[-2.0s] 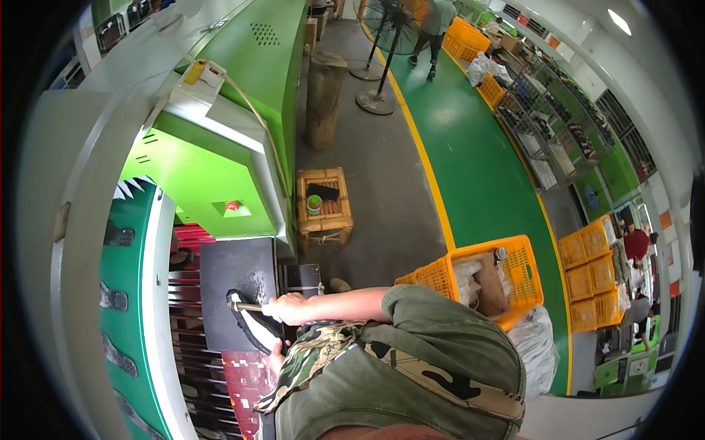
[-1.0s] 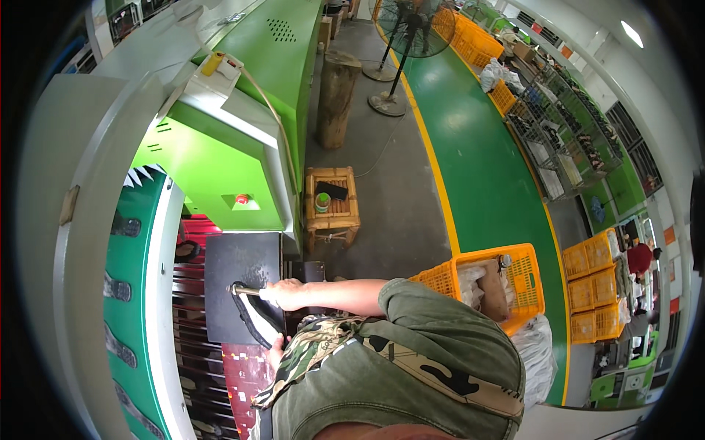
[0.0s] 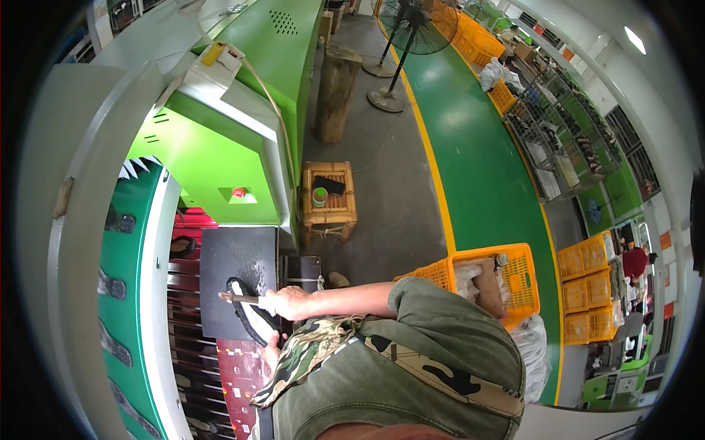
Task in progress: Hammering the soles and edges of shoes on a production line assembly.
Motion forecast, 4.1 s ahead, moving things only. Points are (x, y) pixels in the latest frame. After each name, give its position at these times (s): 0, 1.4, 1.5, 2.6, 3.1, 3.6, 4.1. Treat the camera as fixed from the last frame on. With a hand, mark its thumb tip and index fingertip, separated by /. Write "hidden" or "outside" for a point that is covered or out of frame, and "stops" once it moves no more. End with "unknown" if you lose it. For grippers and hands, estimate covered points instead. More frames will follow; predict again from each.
hammer with cloth-wrapped handle: (247, 299) (253, 280) (251, 276) (231, 262) (239, 273) (247, 275) (280, 277)
black shoe with white bottom: (253, 313) (253, 307) (253, 304) (250, 308) (248, 307) (240, 310) (210, 346)
left hand: (278, 334)/(279, 335) (279, 332)/(279, 332) (279, 327)/(277, 327) (276, 322)/(272, 322) (275, 321)/(270, 322) (266, 320)/(262, 320) (225, 349)/(227, 345)
right hand: (270, 306)/(270, 303) (277, 305)/(274, 300) (273, 298)/(270, 295) (253, 277)/(252, 265) (257, 277)/(256, 267) (271, 294)/(270, 285) (303, 288)/(302, 279)

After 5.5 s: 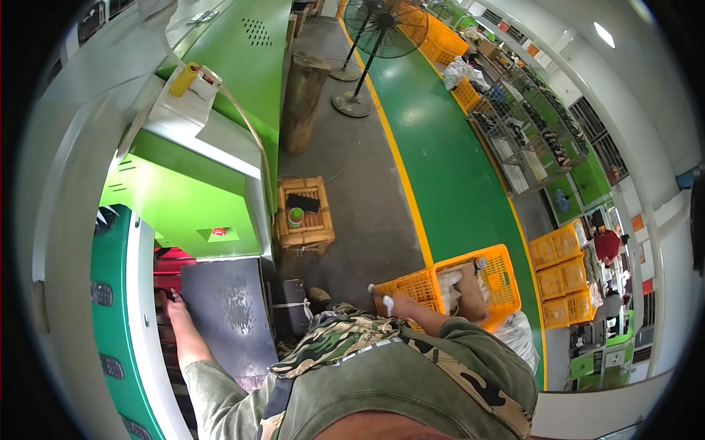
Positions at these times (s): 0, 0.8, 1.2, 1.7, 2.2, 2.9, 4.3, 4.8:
hammer with cloth-wrapped handle: (382, 297) (313, 284) (257, 296) (196, 299) (185, 283) (203, 313) (252, 292) (231, 320)
black shoe with white bottom: (170, 298) (199, 356) (225, 367) (222, 372) (219, 362) (220, 356) (272, 358) (291, 351)
left hand: (157, 286)/(160, 289) (196, 379)/(198, 380) (216, 374)/(204, 374) (201, 347)/(190, 346) (201, 329)/(189, 329) (204, 322)/(192, 320) (264, 343)/(263, 337) (283, 338)/(284, 332)
right hand: (390, 314)/(393, 311) (333, 295)/(330, 288) (282, 303)/(277, 292) (230, 309)/(228, 300) (228, 309)/(213, 311) (230, 302)/(225, 306) (274, 295)/(269, 288) (250, 313)/(242, 309)

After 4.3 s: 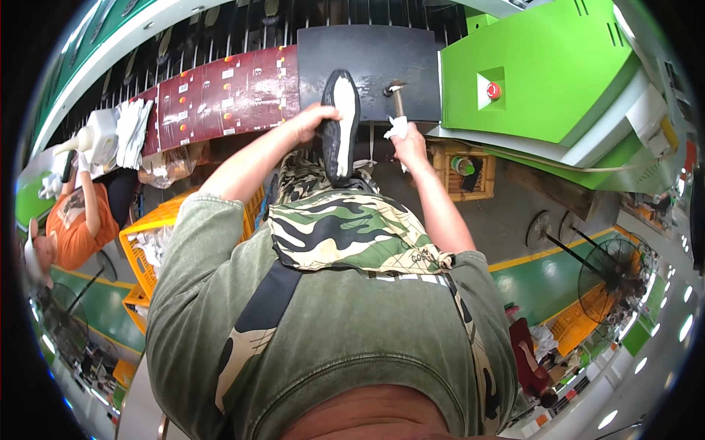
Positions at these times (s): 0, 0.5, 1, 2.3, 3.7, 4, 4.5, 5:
hammer with cloth-wrapped handle: (398, 108) (384, 81) (368, 104) (389, 58) (373, 92) (387, 102) (541, 112) (505, 126)
black shoe with white bottom: (340, 124) (340, 144) (337, 146) (338, 142) (312, 83) (328, 104) (359, 99) (366, 100)
left hand: (340, 114)/(344, 113) (341, 136)/(345, 137) (336, 139)/(342, 140) (338, 136)/(344, 140) (311, 94)/(305, 77) (289, 104)/(308, 102) (339, 130)/(339, 121) (345, 133)/(345, 124)
right hand: (393, 133)/(400, 128) (391, 106)/(395, 96) (371, 130)/(377, 126) (382, 99)/(390, 97) (375, 122)/(385, 116) (384, 133)/(394, 127) (469, 98)/(483, 97) (453, 112)/(471, 109)

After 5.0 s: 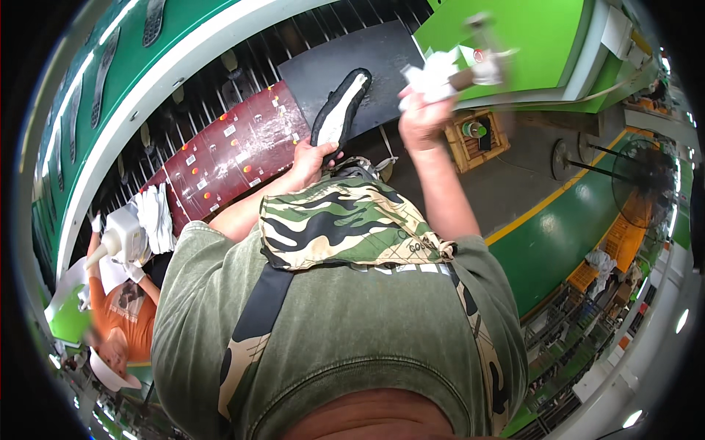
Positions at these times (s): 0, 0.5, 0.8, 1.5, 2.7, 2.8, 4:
hammer with cloth-wrapped handle: (457, 79) (378, 95) (477, 57) (402, 55) (422, 93) (411, 104) (376, 112)
black shoe with white bottom: (340, 111) (337, 110) (334, 111) (336, 110) (332, 109) (334, 108) (326, 108)
left hand: (335, 145)/(332, 137) (331, 143)/(329, 136) (330, 144)/(328, 137) (331, 144)/(327, 137) (327, 141)/(327, 136) (327, 141)/(327, 136) (320, 135)/(320, 133)
right hand: (409, 89)/(423, 79) (387, 110)/(400, 103) (412, 80)/(426, 75) (397, 92)/(406, 82) (382, 119)/(392, 113) (383, 121)/(392, 117) (370, 140)/(378, 132)

